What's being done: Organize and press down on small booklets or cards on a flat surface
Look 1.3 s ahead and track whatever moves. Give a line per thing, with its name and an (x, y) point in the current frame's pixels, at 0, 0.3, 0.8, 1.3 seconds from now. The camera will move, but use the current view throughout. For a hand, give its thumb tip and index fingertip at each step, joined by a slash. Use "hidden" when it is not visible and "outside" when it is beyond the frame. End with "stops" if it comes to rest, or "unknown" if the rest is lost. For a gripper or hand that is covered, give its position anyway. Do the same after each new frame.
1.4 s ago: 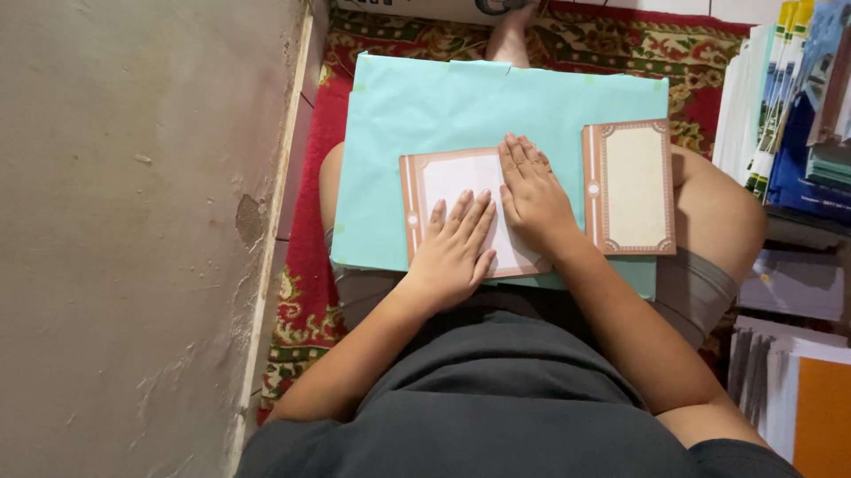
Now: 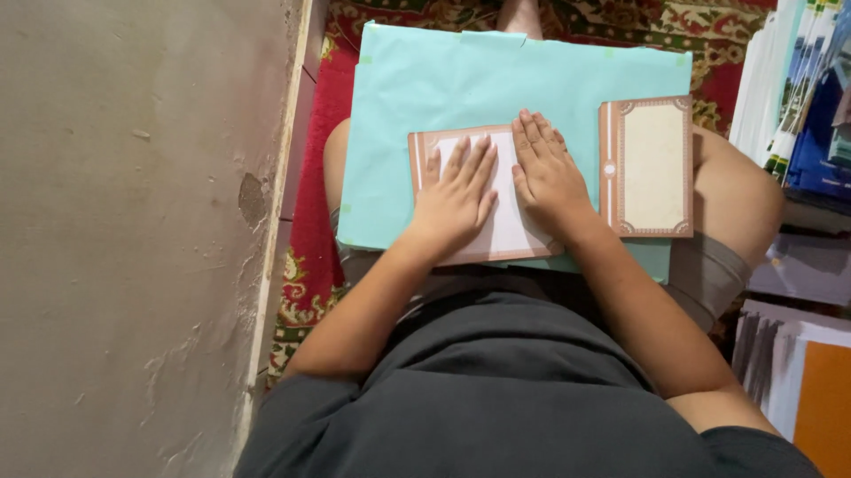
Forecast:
left hand: (496, 193)/(493, 149) (498, 203)/(492, 156) (472, 196)/(464, 153) (471, 196)/(464, 151)
right hand: (516, 168)/(514, 122) (518, 163)/(516, 118) (482, 202)/(473, 156) (482, 213)/(481, 163)

